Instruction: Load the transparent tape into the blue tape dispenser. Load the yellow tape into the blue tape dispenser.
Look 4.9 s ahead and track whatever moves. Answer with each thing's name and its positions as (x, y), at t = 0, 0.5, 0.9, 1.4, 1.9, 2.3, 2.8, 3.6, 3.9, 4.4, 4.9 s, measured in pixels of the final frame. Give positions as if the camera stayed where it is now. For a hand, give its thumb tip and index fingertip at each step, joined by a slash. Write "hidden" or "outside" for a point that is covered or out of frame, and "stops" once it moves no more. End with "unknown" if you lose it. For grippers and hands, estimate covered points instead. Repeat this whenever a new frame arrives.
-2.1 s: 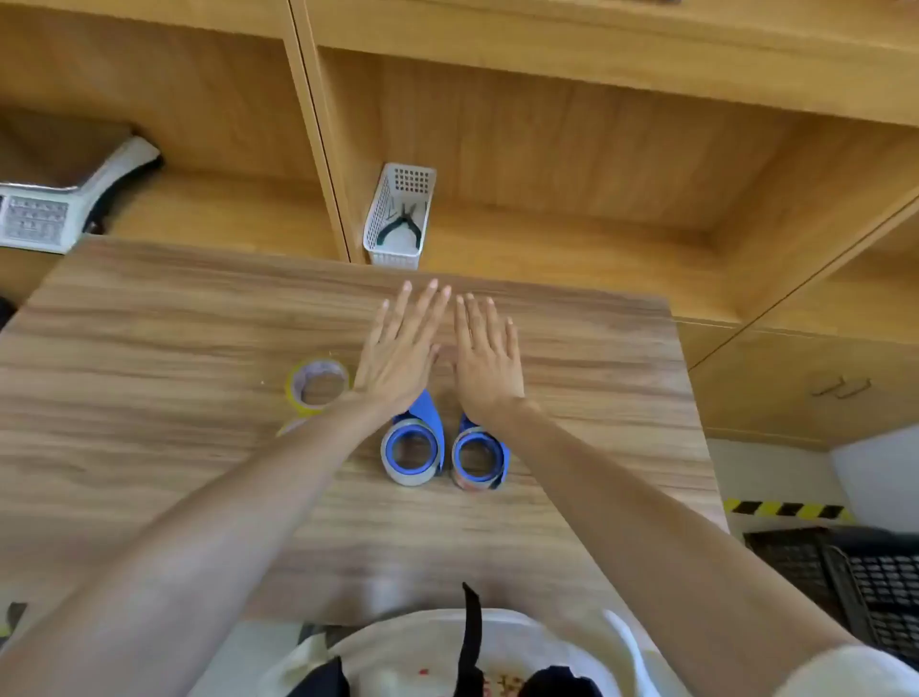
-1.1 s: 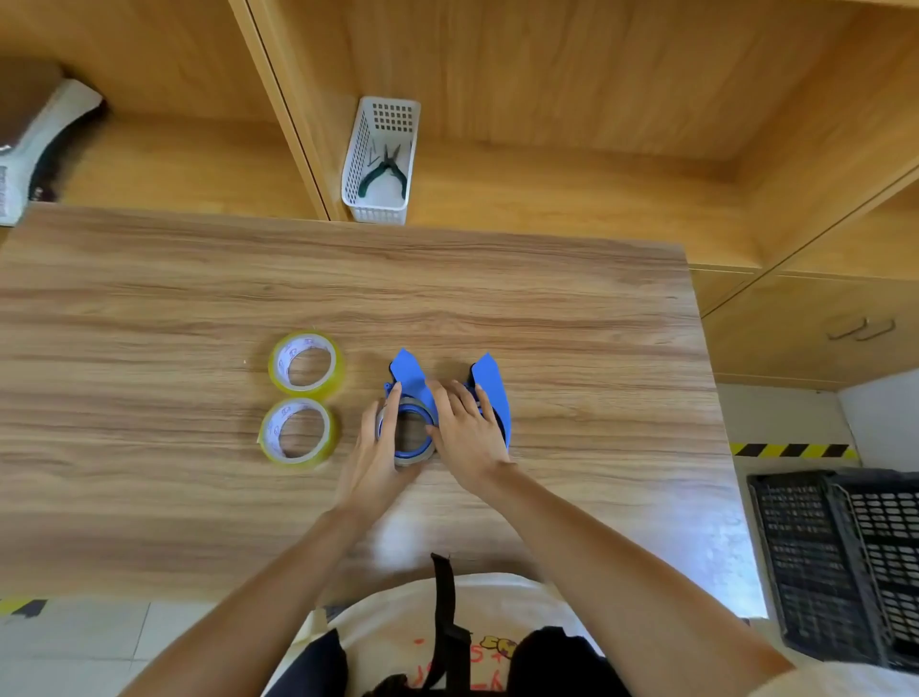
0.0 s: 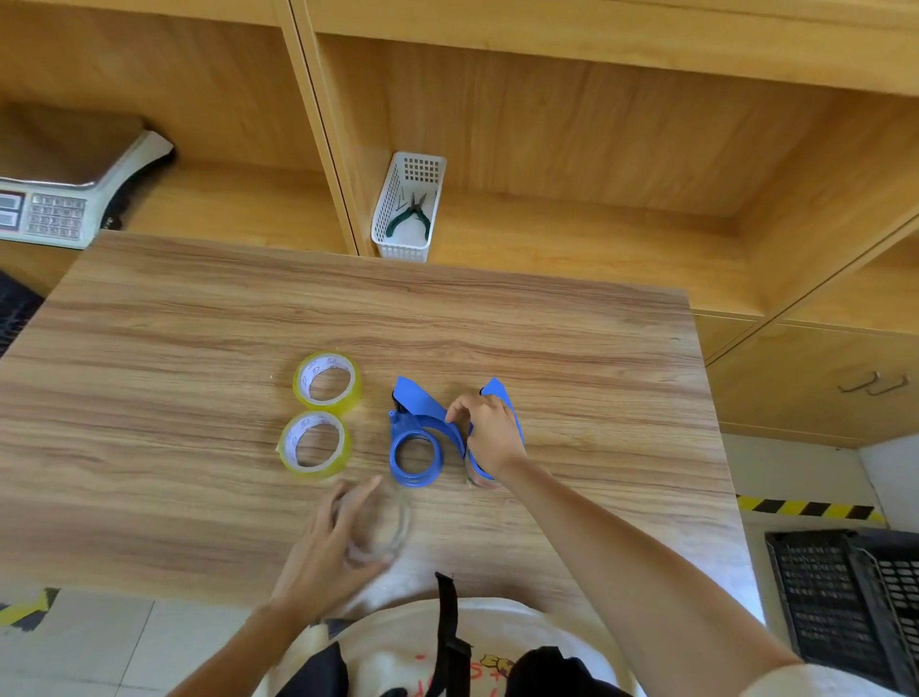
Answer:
blue tape dispenser: (419, 427) (415, 423) (415, 423) (415, 423) (415, 423) (415, 423) (415, 423) (403, 432) (392, 431) (400, 418) (400, 418)
blue tape dispenser: (498, 410) (494, 432) (504, 419) (501, 418) (499, 427) (500, 444) (489, 439) (509, 429) stops
thin transparent tape roll: (372, 520) (356, 523) (335, 526) stops
thin transparent tape roll: (481, 466) (481, 466) (498, 456) (497, 457) (488, 452) (493, 455) (402, 462) (341, 519) stops
left hand: (393, 563)/(377, 476) (406, 541)/(396, 465) (499, 467)/(491, 403) (508, 475)/(502, 406) (494, 481)/(505, 406) (517, 479)/(508, 405) (418, 494)/(418, 429) (344, 550)/(349, 476) (305, 449)/(320, 449) (308, 379)/(298, 345) (318, 374)/(313, 323)
right hand: (490, 437)/(451, 422) (503, 428)/(471, 415) (511, 434)/(501, 395) (517, 435)/(499, 395) (520, 434)/(508, 391) (537, 460)/(504, 412) (519, 450)/(498, 395) (422, 446)/(411, 416) (424, 420)/(390, 409) (351, 406)/(343, 372) (365, 407)/(353, 360)

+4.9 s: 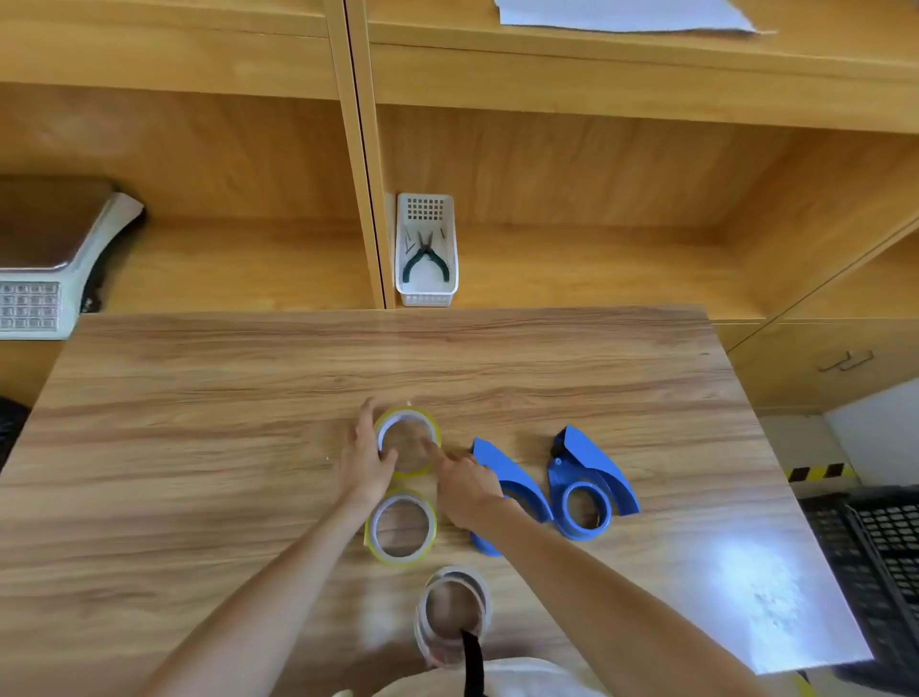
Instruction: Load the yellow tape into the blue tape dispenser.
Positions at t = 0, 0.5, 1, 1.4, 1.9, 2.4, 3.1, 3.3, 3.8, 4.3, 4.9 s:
blue tape dispenser: (504, 480) (504, 480) (524, 504) (508, 477) (510, 469) (507, 467) (508, 466) (508, 468) (510, 469) stops
yellow tape roll: (406, 441) (467, 436) (491, 492) (502, 510) (495, 502) stops
yellow tape roll: (401, 527) (401, 527) (401, 527) (401, 527) (401, 527) (401, 527) (401, 527) (404, 529) (401, 528) (532, 466) (580, 499)
left hand: (391, 451)/(376, 397) (465, 461)/(471, 433) (496, 566)/(478, 543) (504, 589)/(487, 557) (486, 537)/(505, 504) (497, 532)/(503, 497) (490, 507)/(498, 485) (427, 492)/(432, 467) (378, 512)/(414, 470) (499, 433)/(540, 401) (574, 461)/(580, 459)
right hand: (454, 481)/(427, 431) (516, 448)/(492, 440) (548, 474)/(524, 458) (543, 475)/(530, 456) (532, 471)/(529, 445) (541, 482)/(535, 449) (532, 479)/(524, 423) (540, 479)/(505, 431) (542, 472)/(519, 431) (595, 460)/(578, 436) (641, 470)/(620, 460)

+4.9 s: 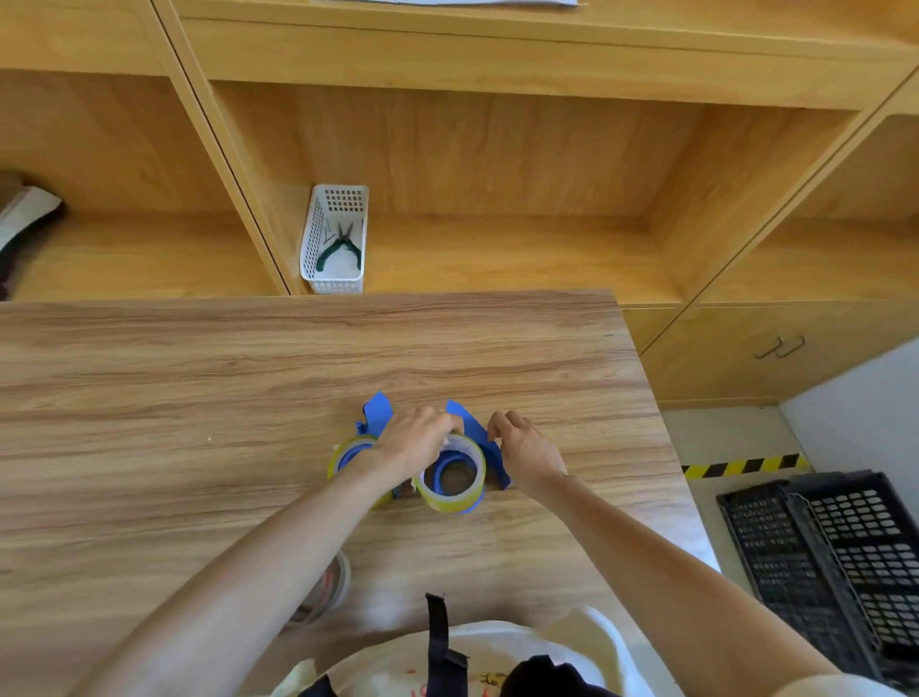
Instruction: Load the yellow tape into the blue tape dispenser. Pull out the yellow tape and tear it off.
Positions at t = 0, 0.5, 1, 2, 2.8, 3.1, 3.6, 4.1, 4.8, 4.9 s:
blue tape dispenser: (372, 434) (372, 434) (372, 434) (372, 434) (367, 439) (380, 418) (392, 356) (404, 327) (430, 344) (433, 346)
yellow tape roll: (358, 469) (358, 469) (358, 469) (358, 469) (359, 472) (364, 447) (379, 395) (407, 378) (437, 389) (443, 390)
left hand: (441, 434)/(450, 433) (461, 444)/(475, 445) (468, 449)/(494, 440) (431, 479)/(438, 454) (352, 476)/(321, 497) (327, 438)/(318, 456) (381, 379)/(403, 389) (420, 349)/(417, 376) (447, 369)/(454, 388) (449, 375)/(460, 384)
right hand: (513, 444)/(495, 434) (517, 451)/(497, 440) (499, 445)/(495, 428) (462, 429)/(469, 405) (395, 468)/(402, 411) (393, 443)/(408, 403) (408, 405)/(409, 352) (407, 333)/(407, 327) (431, 338)/(438, 345) (447, 335)/(447, 348)

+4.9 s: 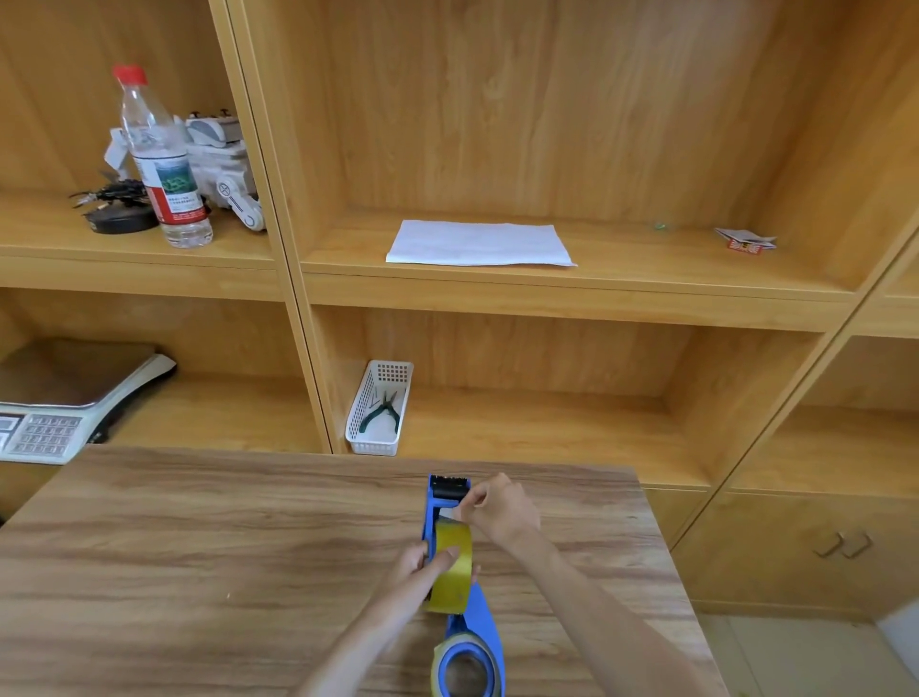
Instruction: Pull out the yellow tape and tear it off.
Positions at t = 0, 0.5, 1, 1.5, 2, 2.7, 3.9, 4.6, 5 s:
blue tape dispenser: (445, 520) (447, 530) (440, 540) (434, 541) (435, 541) (438, 541) (438, 544) (451, 546) (456, 548)
yellow tape roll: (451, 566) (457, 574) (453, 584) (449, 585) (439, 587) (442, 586) (433, 590) (448, 595) (448, 599)
left hand: (459, 551)/(469, 560) (466, 572)/(473, 569) (467, 610)/(464, 572) (471, 612)/(459, 575) (450, 560)/(454, 587) (453, 556)/(451, 582) (447, 552)/(452, 588) (465, 598)/(466, 579) (465, 597)/(471, 586)
right hand: (461, 509)/(460, 522) (485, 503)/(469, 510) (469, 499)/(464, 506) (469, 508)/(465, 513) (463, 521)/(464, 522) (458, 501)/(461, 507) (466, 500)/(457, 508) (478, 481)/(466, 487) (482, 485)/(471, 491)

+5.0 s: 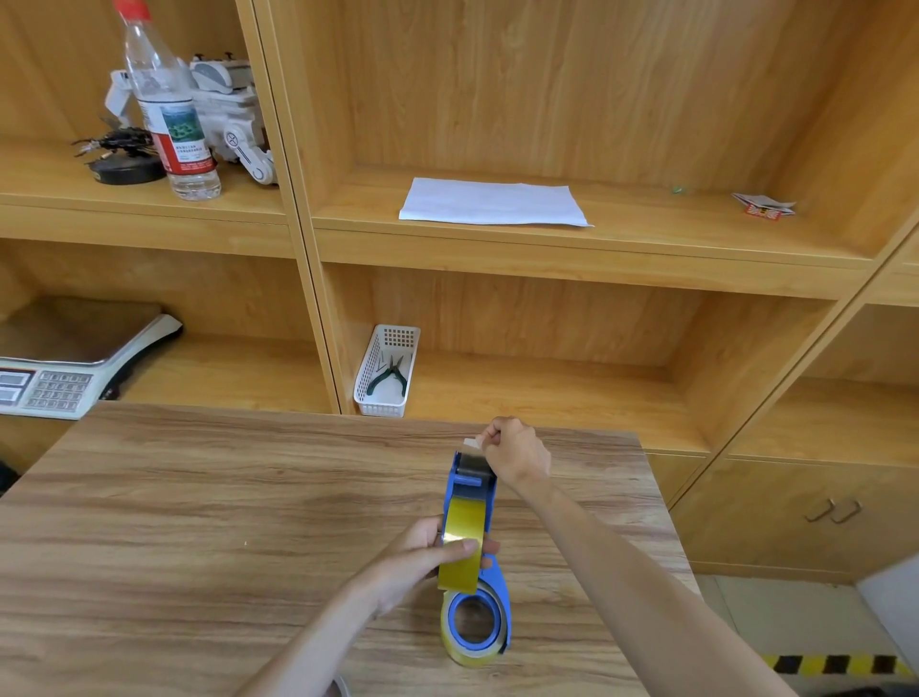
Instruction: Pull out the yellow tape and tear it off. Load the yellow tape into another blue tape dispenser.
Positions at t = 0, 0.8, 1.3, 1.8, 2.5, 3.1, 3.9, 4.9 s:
blue tape dispenser: (470, 499) (470, 494) (476, 505) (484, 519) (472, 495) (433, 498) (397, 520) (375, 557)
yellow tape roll: (462, 545) (465, 540) (469, 554) (473, 572) (456, 548) (418, 539) (383, 552) (363, 596)
left hand: (480, 543)/(484, 534) (483, 553)/(484, 525) (485, 575)/(486, 538) (486, 604)/(489, 559) (468, 585)/(474, 547) (407, 552)/(428, 532) (368, 543)/(361, 514) (345, 568)/(352, 535)
right hand: (494, 442)/(483, 448) (500, 434)/(489, 436) (502, 436)/(491, 444) (503, 480)/(497, 482) (482, 475)/(455, 489) (457, 474)/(450, 481) (377, 490)/(409, 487) (363, 529)/(397, 524)

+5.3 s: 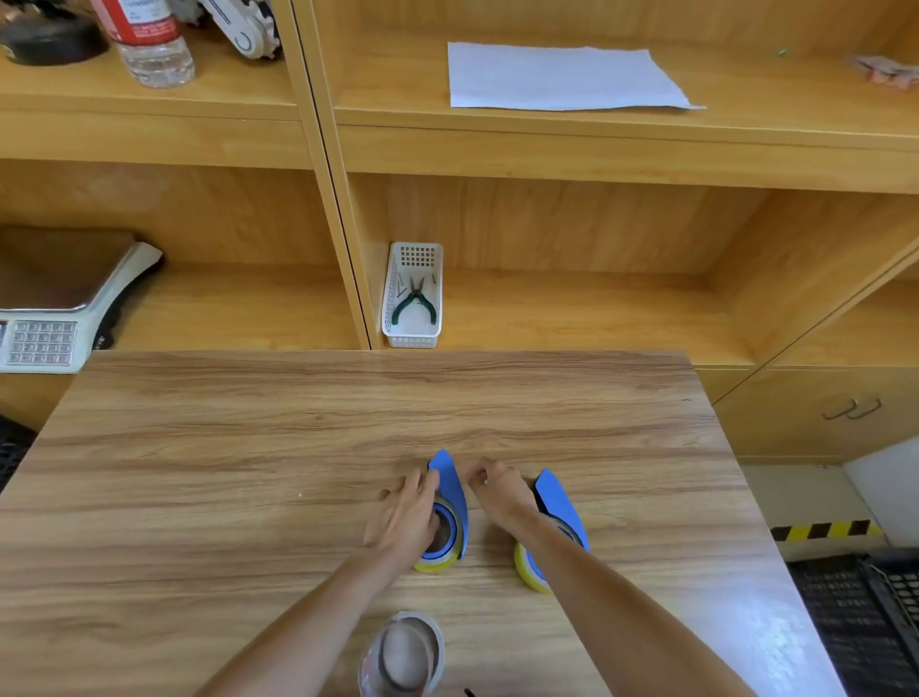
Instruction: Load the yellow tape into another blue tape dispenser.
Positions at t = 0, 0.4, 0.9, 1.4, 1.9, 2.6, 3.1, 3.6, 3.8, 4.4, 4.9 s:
blue tape dispenser: (557, 522) (557, 522) (545, 523) (545, 521) (556, 484) (546, 465) (531, 459) (534, 463) (539, 460) (533, 456) (527, 455)
yellow tape roll: (543, 558) (543, 558) (546, 554) (550, 553) (551, 520) (535, 500) (520, 495) stops
left hand: (427, 507)/(432, 485) (502, 527)/(516, 506) (526, 535)/(527, 498) (535, 525)/(526, 470) (566, 512)/(527, 463) (547, 491)/(539, 476) (534, 477)/(530, 463) (526, 462)/(518, 460) (530, 458)/(526, 452) (544, 476)/(509, 445) (539, 473)/(503, 443)
right hand: (471, 472)/(467, 479) (542, 482)/(525, 469) (552, 531)/(538, 502) (576, 532)/(541, 475) (573, 505)/(565, 443) (555, 483)/(577, 420) (572, 455)/(564, 435) (551, 450)/(555, 428) (544, 451)/(546, 436) (554, 450)/(564, 407) (554, 453)/(558, 413)

